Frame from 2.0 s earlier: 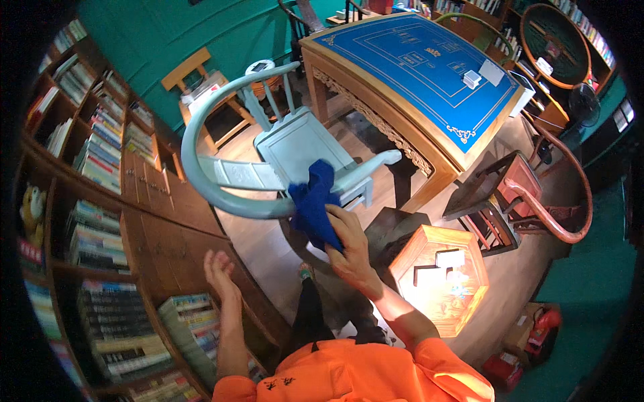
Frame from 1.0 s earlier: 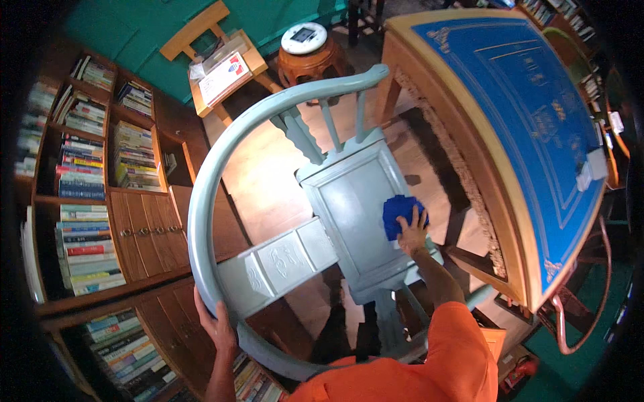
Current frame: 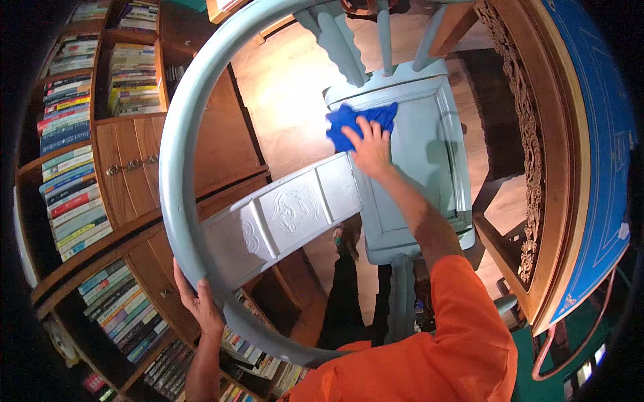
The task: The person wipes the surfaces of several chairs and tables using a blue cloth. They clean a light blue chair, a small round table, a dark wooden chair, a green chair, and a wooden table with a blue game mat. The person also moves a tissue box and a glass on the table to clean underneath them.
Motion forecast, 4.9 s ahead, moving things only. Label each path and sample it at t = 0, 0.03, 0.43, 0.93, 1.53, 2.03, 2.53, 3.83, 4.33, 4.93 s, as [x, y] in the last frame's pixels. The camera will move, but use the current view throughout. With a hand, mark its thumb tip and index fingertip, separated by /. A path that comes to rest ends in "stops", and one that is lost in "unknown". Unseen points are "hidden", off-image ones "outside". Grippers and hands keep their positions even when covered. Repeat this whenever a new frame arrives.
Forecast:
blue cleaning cloth: [357, 125] [356, 135] [377, 212] [414, 224] [356, 173] [322, 176] [239, 256] outside [191, 72] [358, 335]
left hand: [200, 281]/[176, 259] [200, 281]/[176, 259] [202, 279]/[178, 258] [205, 272]/[181, 250] [207, 268]/[184, 244] [210, 270]/[185, 247] [197, 268]/[189, 244] [221, 289]/[199, 269] [204, 287]/[200, 264] [202, 276]/[201, 247]
right hand: [360, 152]/[351, 133] [355, 161]/[345, 143] [391, 223]/[380, 223] [431, 240]/[418, 239] [353, 182]/[358, 162] [331, 188]/[328, 167] [256, 276]/[235, 254] outside [198, 93]/[184, 86] [377, 346]/[365, 332]

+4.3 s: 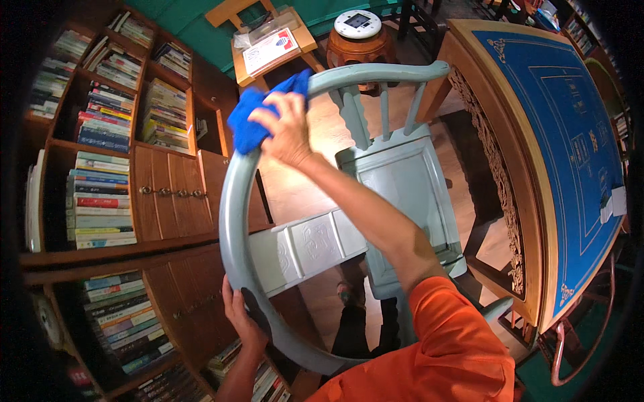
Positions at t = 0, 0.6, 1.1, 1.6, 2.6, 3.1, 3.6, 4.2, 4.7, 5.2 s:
blue cleaning cloth: [262, 113] [374, 345] [517, 257] [488, 95] [514, 286] [418, 339] [273, 326] [238, 158] [233, 148] [258, 122]
left hand: [236, 291]/[231, 274] [236, 280]/[236, 259] [256, 275]/[232, 253] [244, 294]/[221, 276] [262, 286]/[237, 264] [276, 274]/[249, 253] [239, 259]/[250, 252] [257, 268]/[261, 271] [255, 248]/[256, 249] [272, 147]/[273, 152]
right hand: [262, 130]/[255, 121] [391, 356]/[380, 340] [520, 270]/[518, 255] [492, 111]/[488, 107] [518, 284]/[521, 278] [427, 356]/[428, 342] [284, 355]/[270, 343] [238, 179]/[241, 163] [235, 168]/[234, 152] [252, 150]/[252, 126]

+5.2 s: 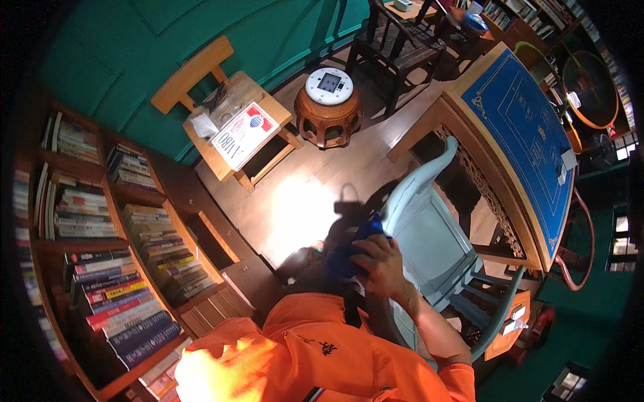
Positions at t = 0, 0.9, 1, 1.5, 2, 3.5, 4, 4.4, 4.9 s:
blue cleaning cloth: [354, 251] [404, 135] [388, 125] [359, 76] [359, 96] [308, 68] [328, 78] [299, 100] [315, 126]
left hand: [301, 242]/[300, 244] [226, 203]/[226, 210] [232, 173]/[234, 180] [286, 100]/[282, 105] [308, 79]/[304, 91] [306, 66]/[305, 64] [322, 80]/[325, 78] [302, 104]/[294, 104] [315, 129]/[310, 135]
right hand: [362, 277]/[355, 259] [418, 133]/[419, 134] [399, 118]/[398, 119] [358, 73]/[363, 73] [356, 104]/[359, 100] [351, 115]/[357, 109] [346, 130]/[353, 127] [348, 135]/[356, 131] [321, 122]/[324, 125]

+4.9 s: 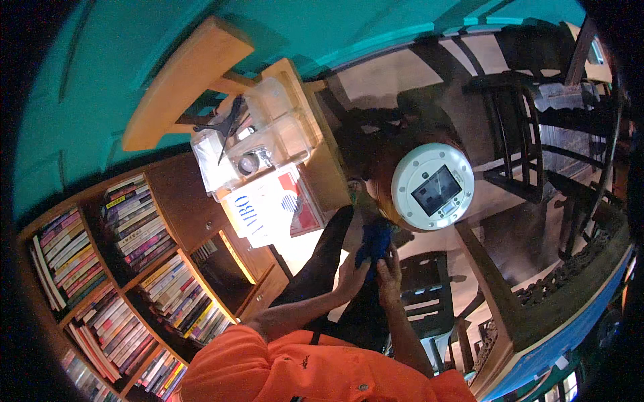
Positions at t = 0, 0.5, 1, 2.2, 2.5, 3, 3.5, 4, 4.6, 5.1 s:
blue cleaning cloth: [375, 244] [354, 106] [302, 73] [346, 189] [348, 228] [420, 279] [547, 348] [543, 337] [545, 337] [549, 314]
left hand: [370, 260]/[364, 246] [262, 232]/[245, 221] [233, 232]/[234, 232] [226, 242]/[232, 245] [225, 254]/[227, 245] [215, 200]/[216, 193] [334, 186]/[330, 168] [520, 206]/[517, 188] [547, 180]/[552, 171] [604, 136]/[607, 132]
right hand: [382, 259]/[389, 244] [352, 116]/[356, 96] [311, 94]/[298, 83] [329, 215]/[329, 203] [353, 252]/[347, 237] [439, 292]/[447, 264] [536, 366]/[557, 345] [515, 348]/[528, 341] [516, 348]/[529, 340] [526, 329]/[535, 313]

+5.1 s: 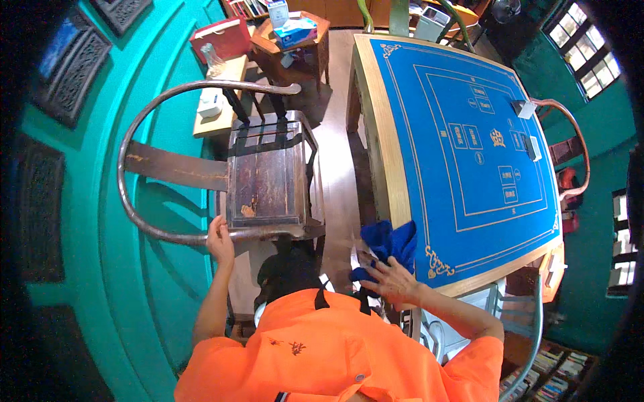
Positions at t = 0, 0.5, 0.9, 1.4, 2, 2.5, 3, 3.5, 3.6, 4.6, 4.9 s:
blue cleaning cloth: [387, 247] [385, 198] [322, 92] [268, 175] [243, 201] [291, 171] [261, 152] [240, 173] [217, 173] [126, 159] [159, 233]
left hand: [222, 225]/[220, 217] [229, 230]/[231, 223] [167, 222]/[157, 211] [142, 232]/[133, 239] [141, 230]/[136, 236] [140, 230]/[134, 237] [140, 229]/[137, 233] [143, 230]/[139, 234] [145, 228]/[137, 232] [136, 236]/[137, 234] [131, 274]/[134, 268]
right hand: [380, 288]/[363, 282] [382, 208]/[381, 206] [331, 92]/[322, 88] [269, 189]/[266, 181] [249, 202]/[242, 199] [300, 179]/[291, 173] [267, 160]/[259, 150] [242, 180]/[235, 171] [218, 178]/[218, 164] [139, 177]/[129, 166] [167, 239]/[155, 241]

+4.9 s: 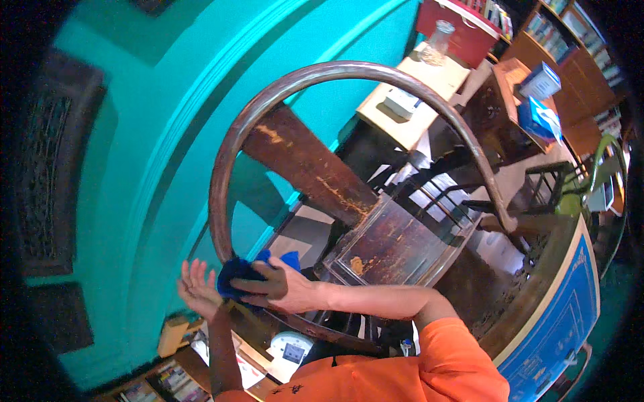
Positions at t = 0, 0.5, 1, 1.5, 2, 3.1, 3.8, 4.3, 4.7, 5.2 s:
blue cleaning cloth: [252, 278] [438, 97] [515, 245] [501, 353] [509, 342] outside [564, 241] [583, 245] [584, 241] [585, 261]
left hand: [179, 278]/[186, 258] [205, 228]/[221, 230] [207, 218]/[223, 223] [207, 207]/[216, 205] [345, 320]/[351, 306] [466, 385]/[465, 372] [559, 251]/[562, 235] [580, 236]/[586, 238] [579, 234]/[587, 235] [582, 260]/[587, 258]
right hand: [260, 296]/[242, 291] [426, 113]/[433, 90] [515, 245]/[521, 228] [493, 369]/[510, 355] [498, 354]/[509, 347] outside [499, 371]/[509, 365] [512, 361]/[522, 353] [530, 349]/[540, 342] [558, 312]/[566, 305]

